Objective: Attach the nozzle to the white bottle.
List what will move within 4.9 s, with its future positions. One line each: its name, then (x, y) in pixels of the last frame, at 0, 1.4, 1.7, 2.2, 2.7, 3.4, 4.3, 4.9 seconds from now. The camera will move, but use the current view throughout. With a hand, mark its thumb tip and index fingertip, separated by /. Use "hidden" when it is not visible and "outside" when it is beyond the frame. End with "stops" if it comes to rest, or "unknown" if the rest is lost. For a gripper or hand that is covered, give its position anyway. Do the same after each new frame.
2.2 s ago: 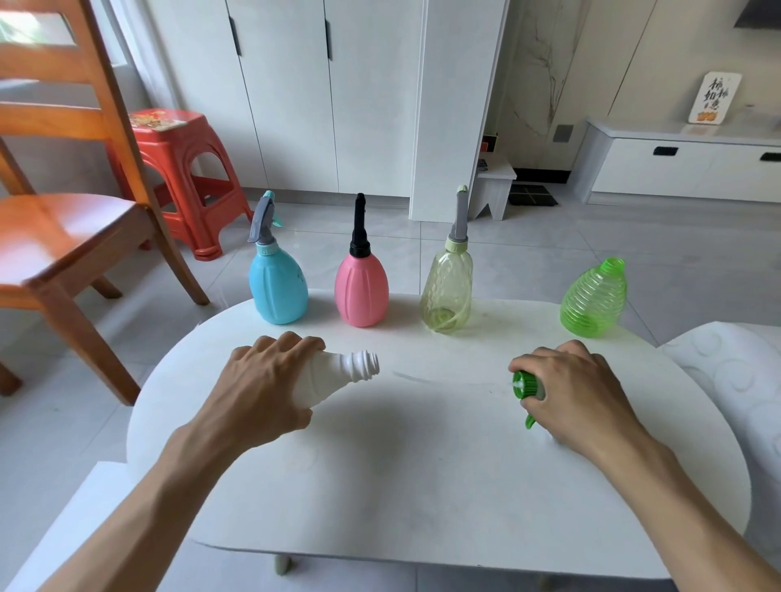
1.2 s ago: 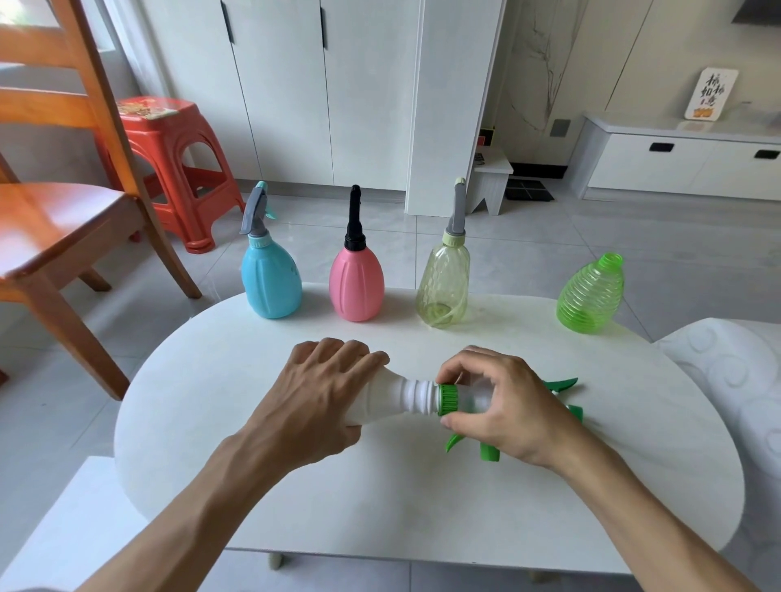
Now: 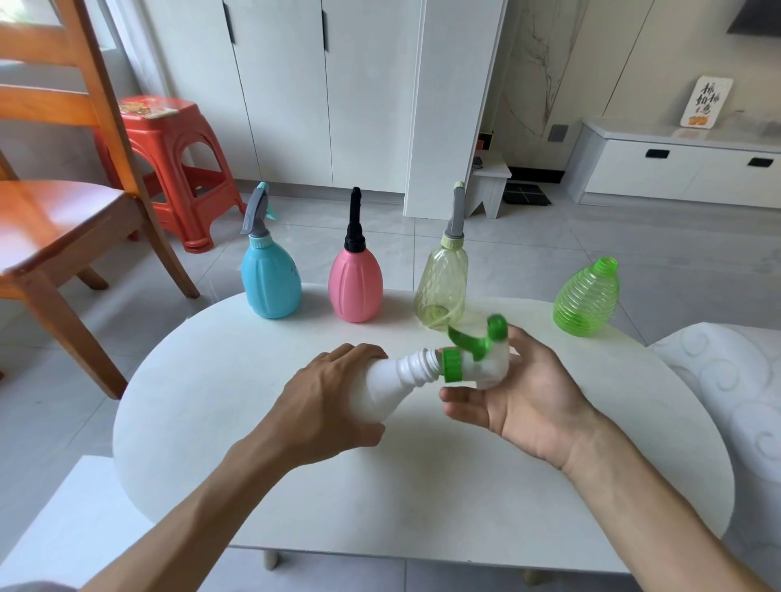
white plastic bottle: (372, 389) (410, 395) (410, 392) (409, 390) (406, 387) (428, 394) (453, 390) (462, 394)
translucent spray nozzle with light green collar: (483, 359) (487, 306) (487, 308) (488, 309) (493, 309) (492, 302) (526, 293) (549, 298)
left hand: (383, 431)/(387, 368) (431, 432)/(418, 370) (429, 433)/(418, 370) (423, 432)/(414, 371) (425, 427)/(416, 362) (454, 435)/(435, 373) (478, 440)/(457, 355) (481, 443)/(471, 359)
right hand: (484, 323)/(437, 349) (457, 331)/(459, 299) (451, 338)/(480, 298) (455, 335)/(476, 285) (456, 339)/(463, 291) (470, 325)/(464, 294) (491, 316)/(491, 281) (484, 307)/(502, 289)

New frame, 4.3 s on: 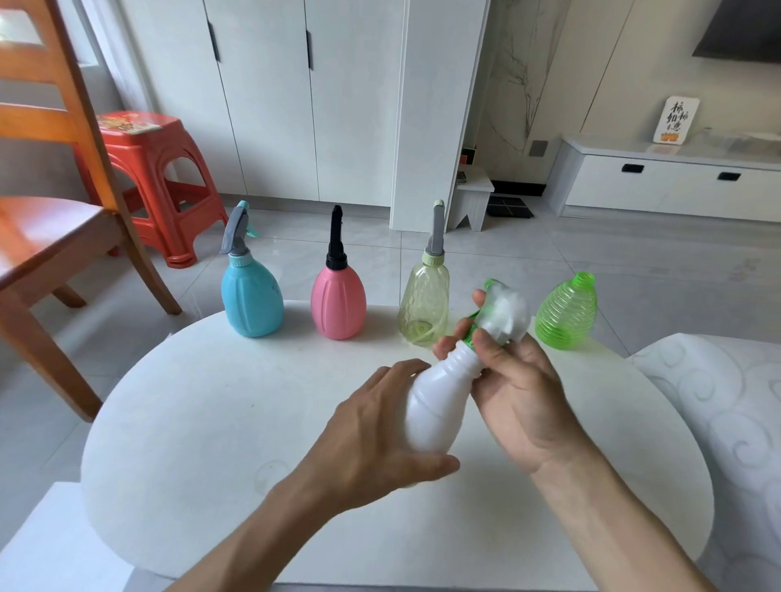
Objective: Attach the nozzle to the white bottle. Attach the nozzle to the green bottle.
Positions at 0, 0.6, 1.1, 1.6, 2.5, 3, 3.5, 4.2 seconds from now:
white plastic bottle: (433, 411) (441, 415) (448, 416) (421, 387) (497, 311) (499, 314) stops
translucent spray nozzle with light green collar: (502, 314) (524, 318) (518, 315) (478, 283) (518, 234) (527, 238) stops
ribbed green bottle: (566, 312) (566, 312) (566, 312) (566, 312) (566, 312) (566, 312) (566, 312) (583, 314)
left hand: (458, 463)/(436, 375) (461, 466)/(450, 380) (467, 462)/(450, 388) (449, 427)/(420, 346) (423, 437)/(401, 350) (425, 443)/(409, 362) (438, 432)/(422, 353) (434, 421)/(430, 342)
right hand: (467, 337)/(468, 301) (461, 327)/(478, 310) (462, 322)/(477, 306) (423, 335)/(426, 315) (498, 277)/(507, 281) (496, 291)/(510, 280) (528, 285)/(548, 278) (574, 298)/(635, 281)

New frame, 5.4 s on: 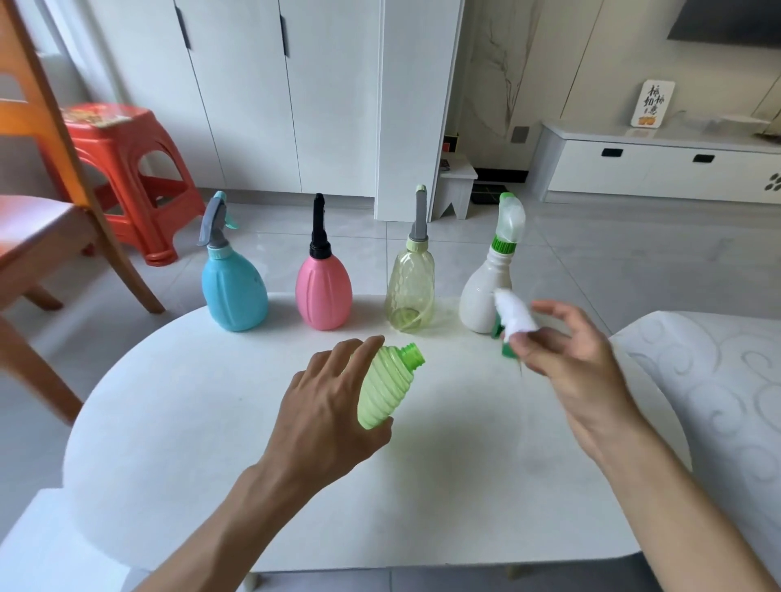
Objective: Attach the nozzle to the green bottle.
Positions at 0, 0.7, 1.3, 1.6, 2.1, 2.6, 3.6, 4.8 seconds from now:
ribbed green bottle: (381, 388) (386, 393) (392, 398) (398, 404) (396, 400) (403, 402) (408, 390) (414, 401)
white spray nozzle with dark green trigger: (514, 320) (557, 303) (459, 332) (474, 351) (475, 353) (476, 352) (474, 329) (480, 341)
left hand: (389, 426)/(379, 338) (396, 435)/(387, 345) (400, 439)/(397, 349) (398, 443)/(402, 353) (383, 438)/(399, 355) (389, 438)/(405, 354) (419, 428)/(406, 336) (417, 440)/(418, 337)
right hand: (507, 343)/(525, 311) (539, 318)/(559, 287) (446, 369)/(449, 317) (450, 392)/(451, 340) (438, 369)/(452, 324) (436, 367)/(462, 312) (430, 367)/(459, 306) (441, 371)/(461, 306)

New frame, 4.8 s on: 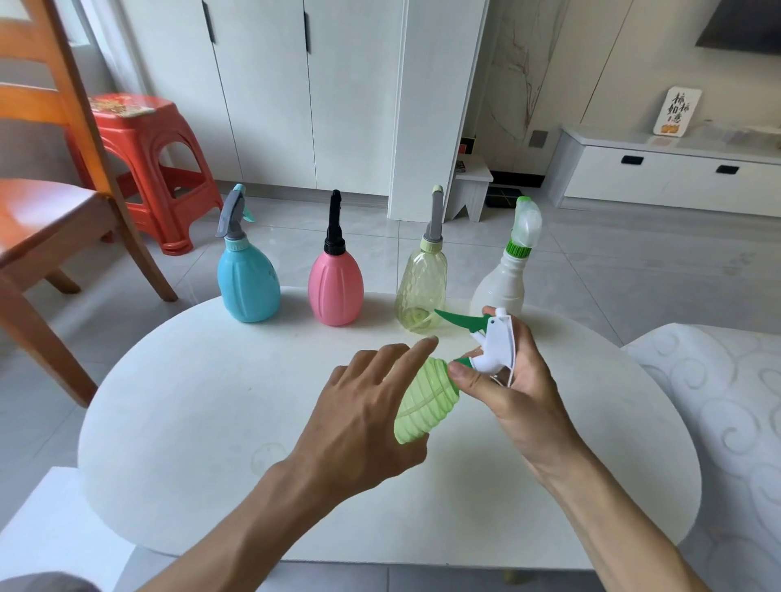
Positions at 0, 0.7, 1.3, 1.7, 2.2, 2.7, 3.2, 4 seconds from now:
ribbed green bottle: (422, 400) (433, 412) (429, 426) (432, 423) (439, 382) (441, 395) (433, 383) (591, 313)
white spray nozzle with dark green trigger: (492, 344) (484, 319) (475, 322) (478, 321) (511, 309) (506, 304) (503, 307) (683, 231)
left hand: (423, 439)/(429, 337) (458, 449)/(430, 355) (450, 441)/(455, 398) (458, 442)/(452, 387) (475, 441)/(437, 343) (462, 444)/(446, 364) (460, 433)/(436, 357) (448, 391)/(404, 316)
right hand: (451, 372)/(474, 309) (472, 350)/(454, 318) (470, 343)/(435, 328) (469, 343)/(443, 335) (484, 335)/(467, 327) (492, 333)/(464, 324) (485, 332)/(466, 336) (608, 273)/(627, 260)

